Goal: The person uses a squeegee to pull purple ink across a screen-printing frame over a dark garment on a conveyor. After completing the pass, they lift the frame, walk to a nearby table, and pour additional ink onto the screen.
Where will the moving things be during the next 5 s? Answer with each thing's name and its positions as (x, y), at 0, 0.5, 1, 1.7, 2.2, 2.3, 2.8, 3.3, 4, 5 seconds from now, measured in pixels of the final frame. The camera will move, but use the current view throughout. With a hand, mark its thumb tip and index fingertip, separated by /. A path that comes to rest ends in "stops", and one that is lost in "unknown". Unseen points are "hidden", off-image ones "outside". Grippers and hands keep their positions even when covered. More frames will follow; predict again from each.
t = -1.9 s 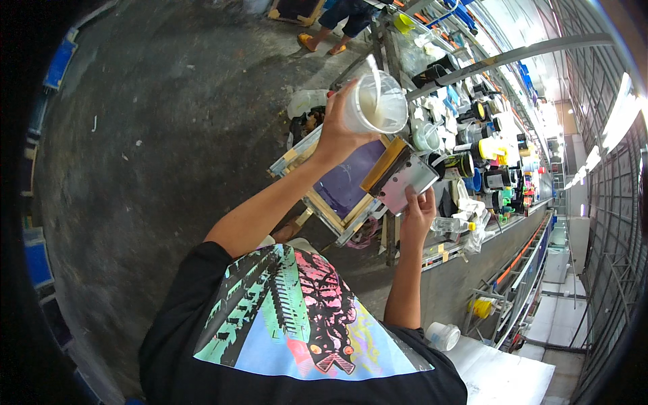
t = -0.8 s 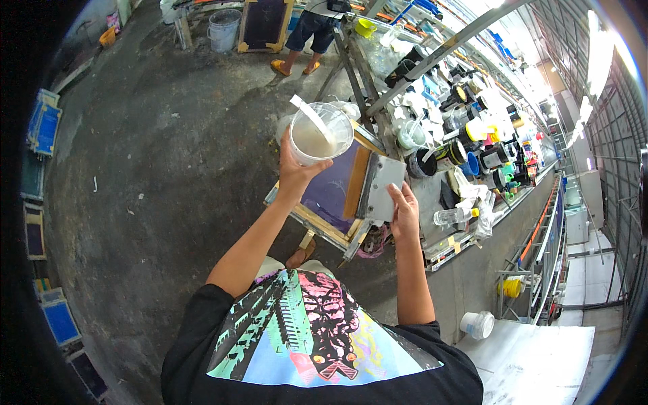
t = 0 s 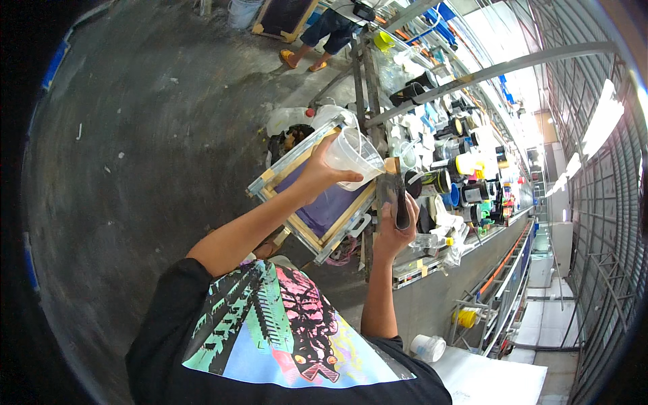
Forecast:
clear plastic tub with white stirring stick: (353, 159) (347, 146) (353, 138) (319, 140) (238, 115) (232, 113) (226, 108) (233, 116) (223, 118) (214, 123)
metal-handled squeegee with amber blade: (396, 192) (393, 186) (393, 189) (376, 201) (352, 217) (350, 220) (342, 231) (319, 205) (285, 224) (290, 189)
left hand: (363, 178)/(343, 135) (354, 177)/(337, 119) (358, 174)/(337, 117) (327, 165)/(308, 124) (236, 138)/(232, 102) (229, 137)/(225, 103) (224, 129)/(218, 98) (231, 136)/(226, 106) (221, 137)/(215, 107) (215, 145)/(206, 114)
right hand: (387, 205)/(401, 195) (389, 201)/(398, 189) (392, 200)/(399, 189) (387, 209)/(380, 200) (345, 216)/(357, 217) (342, 221)/(355, 222) (332, 231)/(342, 237) (309, 208)/(317, 213) (281, 241)/(287, 221) (295, 194)/(288, 187)

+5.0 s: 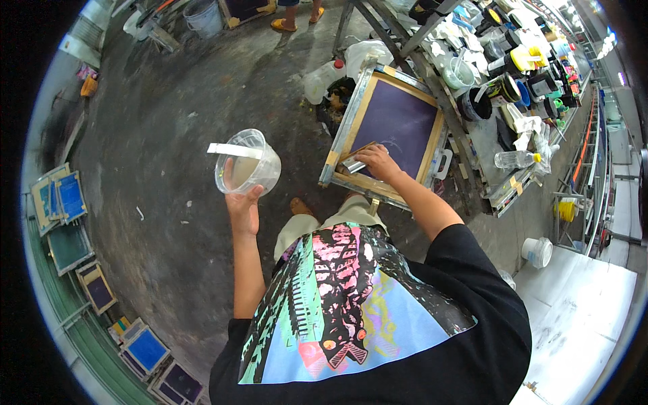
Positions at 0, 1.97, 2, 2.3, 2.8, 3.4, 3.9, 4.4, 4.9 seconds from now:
clear plastic tub with white stirring stick: (247, 164) (337, 190) (337, 191) (354, 188) (431, 143) (453, 129) (436, 136) (409, 122) (414, 133)
metal-handled squeegee with amber blade: (358, 159) (379, 171) (380, 170) (399, 169) (493, 144) (509, 131) (499, 128) (481, 120) (486, 130)
left hand: (261, 187)/(234, 157) (349, 212)/(324, 182) (350, 212)/(324, 183) (360, 209)/(337, 178) (441, 173)/(411, 127) (476, 153)/(431, 105) (463, 158)/(413, 114) (438, 149)/(371, 111) (434, 160)/(387, 118)
right hand: (366, 162)/(356, 158) (381, 169)/(381, 163) (381, 169)/(381, 164) (404, 161)/(396, 157) (499, 164)/(511, 152) (508, 153)/(522, 143) (500, 148)/(508, 134) (490, 142)/(496, 136) (498, 146)/(505, 126)

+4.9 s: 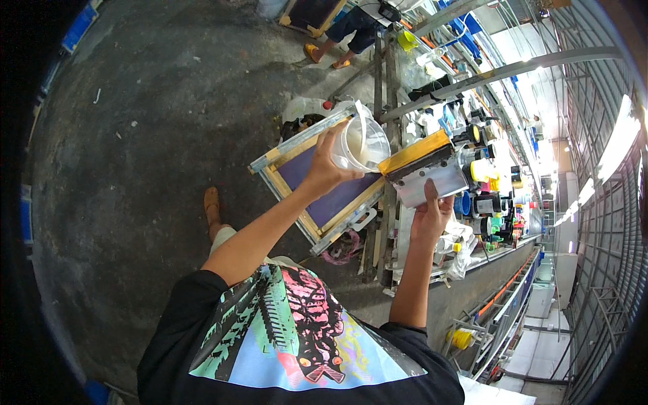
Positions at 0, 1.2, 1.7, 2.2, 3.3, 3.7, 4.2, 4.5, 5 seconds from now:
clear plastic tub with white stirring stick: (360, 145) (380, 106) (253, 104) (244, 144) (255, 151) (260, 153) (265, 153) (269, 159) (361, 155)
metal-handled squeegee with amber blade: (423, 169) (389, 180) (301, 174) (297, 165) (325, 207) (308, 217) (319, 211) (322, 196) (412, 171)
left hand: (365, 176)/(346, 122) (377, 136)/(368, 79) (267, 133)/(232, 94) (258, 159)/(228, 146) (266, 169)/(236, 151) (269, 171)/(243, 149) (272, 172)/(248, 144) (273, 180)/(254, 148) (367, 177)/(349, 134)
right hand: (430, 184)/(442, 174) (394, 190)/(402, 180) (309, 175)/(302, 168) (299, 170)/(292, 162) (330, 214)/(320, 209) (312, 227)/(311, 214) (315, 212)/(324, 209) (328, 196)/(326, 193) (407, 189)/(417, 179)

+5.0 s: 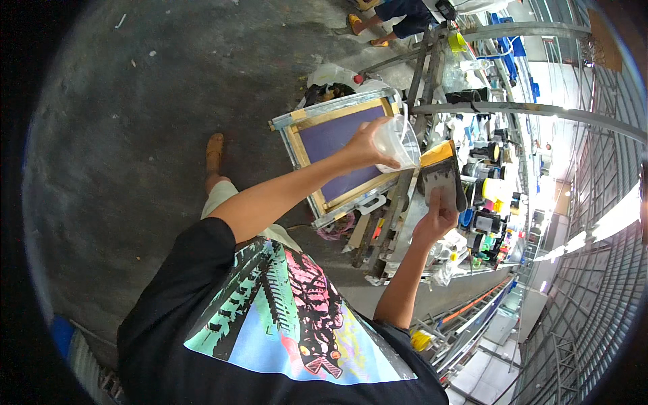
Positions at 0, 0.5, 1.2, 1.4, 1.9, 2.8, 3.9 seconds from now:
clear plastic tub with white stirring stick: (397, 144) (419, 143) (405, 125) (392, 98) (279, 99) (273, 104) (277, 105)
metal-handled squeegee with amber blade: (442, 176) (445, 181) (436, 182) (409, 166) (357, 126) (302, 141) (333, 200)
left hand: (398, 169)/(389, 119) (424, 170)/(420, 115) (409, 157)/(401, 95) (392, 135)/(374, 70) (288, 116)/(267, 92) (284, 123)/(260, 101) (287, 124)/(263, 97)
right hand: (433, 192)/(445, 185) (437, 199)/(451, 185) (439, 202)/(447, 185) (414, 189)/(419, 170) (364, 135)/(364, 125) (309, 152)/(304, 137) (339, 201)/(333, 198)

